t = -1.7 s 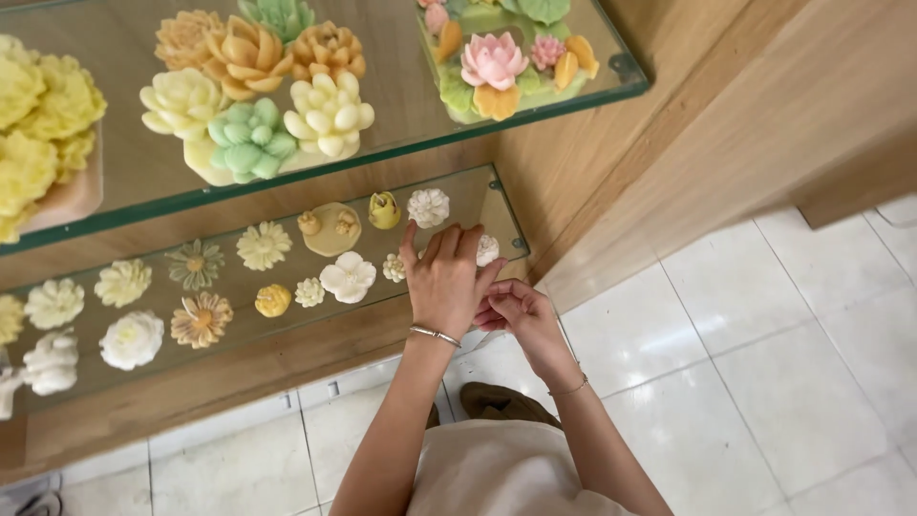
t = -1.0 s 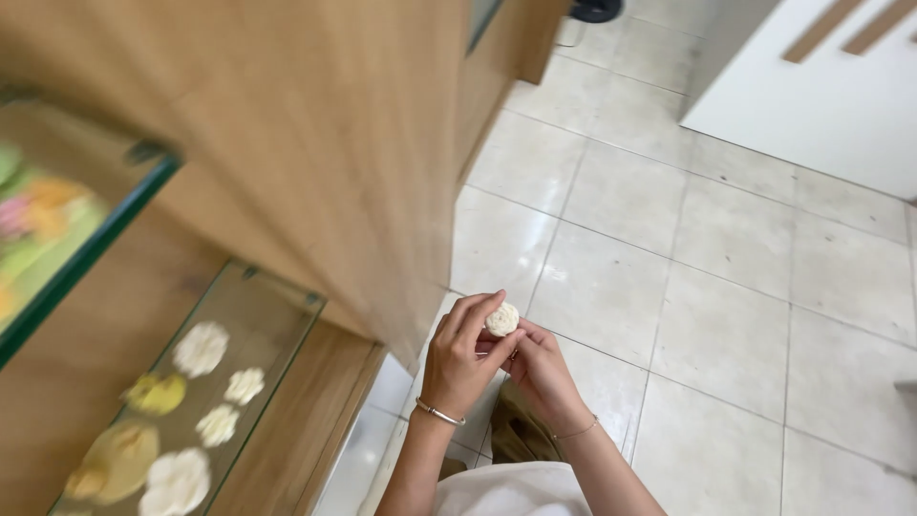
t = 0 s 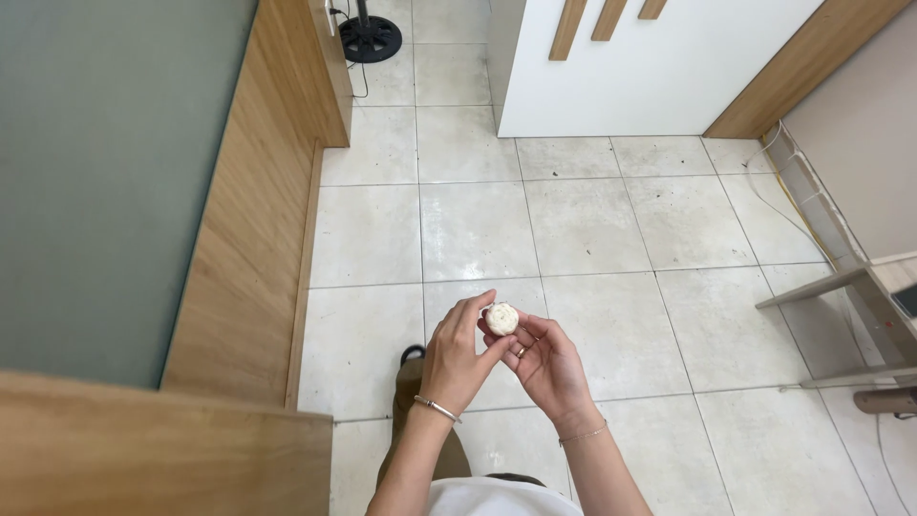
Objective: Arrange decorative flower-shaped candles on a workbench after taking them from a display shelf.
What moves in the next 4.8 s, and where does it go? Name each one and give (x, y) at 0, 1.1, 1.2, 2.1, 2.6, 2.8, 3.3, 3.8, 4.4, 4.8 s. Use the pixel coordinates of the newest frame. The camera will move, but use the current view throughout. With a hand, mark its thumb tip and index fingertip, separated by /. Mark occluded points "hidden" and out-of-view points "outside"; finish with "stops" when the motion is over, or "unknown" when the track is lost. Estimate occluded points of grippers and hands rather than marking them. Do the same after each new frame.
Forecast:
small round cream flower candle: (502, 318) outside outside outside outside outside outside outside outside outside
left hand: (511, 340)/(492, 293) outside outside outside outside outside outside outside outside outside
right hand: (536, 317)/(501, 311) outside outside outside outside outside outside outside outside outside

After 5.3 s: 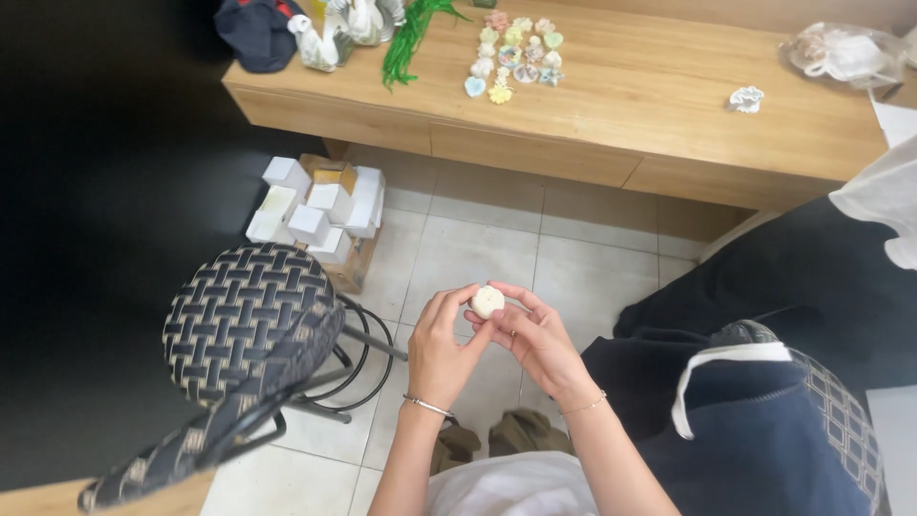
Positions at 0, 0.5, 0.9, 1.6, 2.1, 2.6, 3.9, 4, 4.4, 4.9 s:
small round cream flower candle: (487, 301) (509, 177) (534, 87) (526, 82) (521, 83) (520, 85) (520, 85) hidden hidden hidden
left hand: (493, 319)/(474, 289) (506, 191)/(502, 160) (532, 94)/(528, 64) (498, 82)/(498, 74) (487, 65)/(487, 59) (499, 50)/(496, 46) (450, 182)/(432, 188) (446, 228)/(429, 238) outside outside
right hand: (501, 310)/(489, 286) (507, 187)/(511, 174) (529, 103)/(534, 97) (522, 89)/(531, 77) (516, 90)/(525, 77) (529, 69)/(537, 50) (436, 165)/(425, 173) (441, 205)/(431, 213) (442, 369)/(433, 382) outside

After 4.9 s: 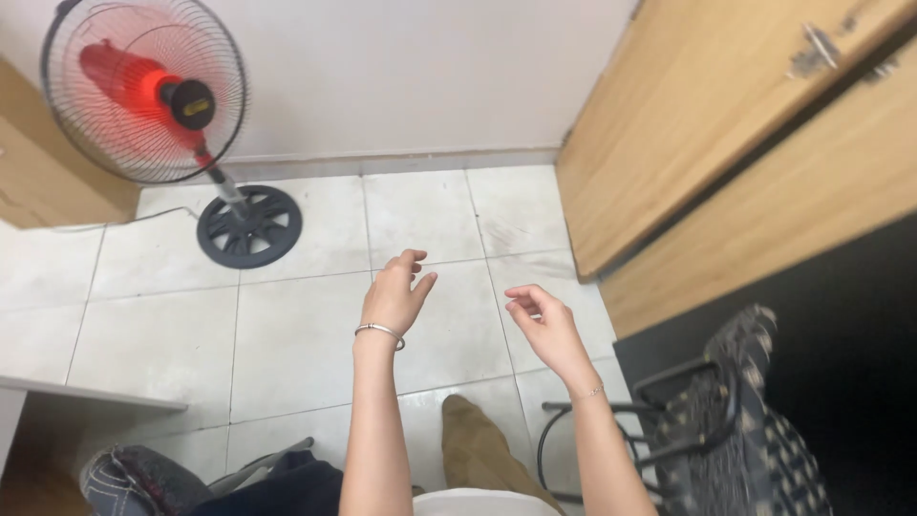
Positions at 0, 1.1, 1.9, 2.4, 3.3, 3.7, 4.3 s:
left hand: (433, 274)/(422, 256) (56, 189)/(34, 188) outside outside outside outside outside
right hand: (510, 305)/(508, 294) (101, 167)/(93, 165) outside outside outside outside outside

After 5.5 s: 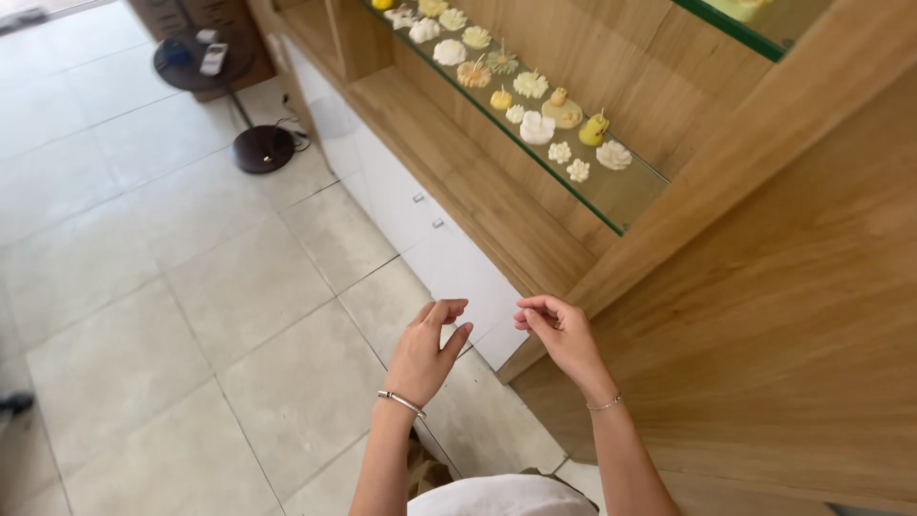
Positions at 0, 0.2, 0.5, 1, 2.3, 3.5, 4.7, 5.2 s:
white many-petalled flower candle: (613, 155) (613, 155) (613, 155) (613, 155) (575, 169) outside outside hidden
left hand: (468, 324)/(461, 307) (452, 262)/(450, 247) (504, 193)/(502, 179) (596, 134)/(607, 115) (545, 143)/(577, 142) outside outside unknown
right hand: (529, 311)/(518, 305) (517, 270)/(508, 265) (557, 227)/(563, 208) (595, 158)/(648, 139) (536, 143)/(596, 113) outside outside unknown

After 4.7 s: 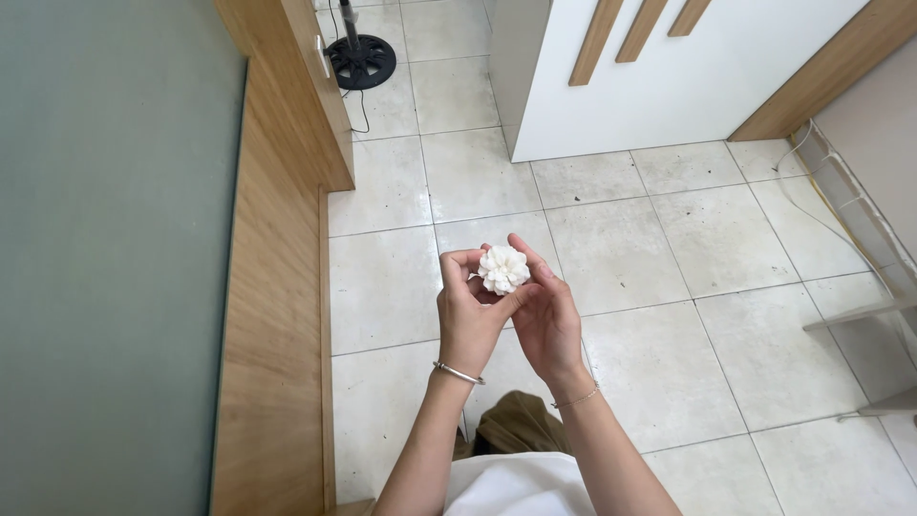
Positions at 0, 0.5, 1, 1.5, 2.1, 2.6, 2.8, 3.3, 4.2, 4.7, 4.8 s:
white many-petalled flower candle: (503, 268) (487, 62) outside outside outside outside outside outside outside outside outside
left hand: (533, 283)/(483, 259) (512, 88)/(465, 71) outside outside outside outside outside outside outside outside outside
right hand: (544, 266)/(509, 237) (523, 62)/(488, 59) outside outside outside outside outside outside outside outside outside

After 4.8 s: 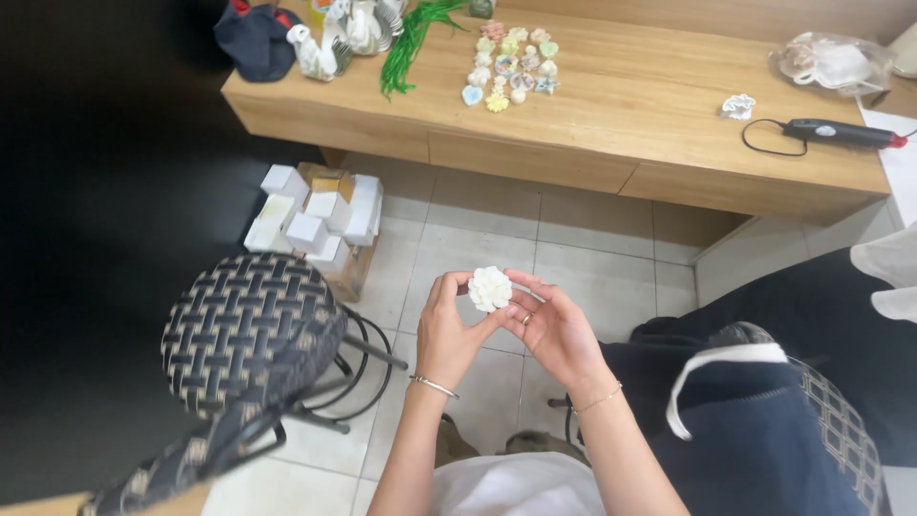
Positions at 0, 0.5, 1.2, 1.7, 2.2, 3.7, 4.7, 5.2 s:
white many-petalled flower candle: (490, 288) (519, 172) (562, 97) (539, 111) (535, 109) (535, 46) hidden hidden
left hand: (510, 311)/(474, 282) (534, 195)/(508, 170) (538, 142)/(523, 135) (505, 110)/(494, 108) (506, 111)/(495, 110) (449, 118)/(437, 119) (456, 505)/outside outside
right hand: (539, 283)/(508, 273) (542, 184)/(538, 175) (574, 107)/(575, 104) (547, 116)/(550, 119) (541, 113)/(544, 116) (449, 102)/(442, 112) (419, 481)/(397, 509) outside

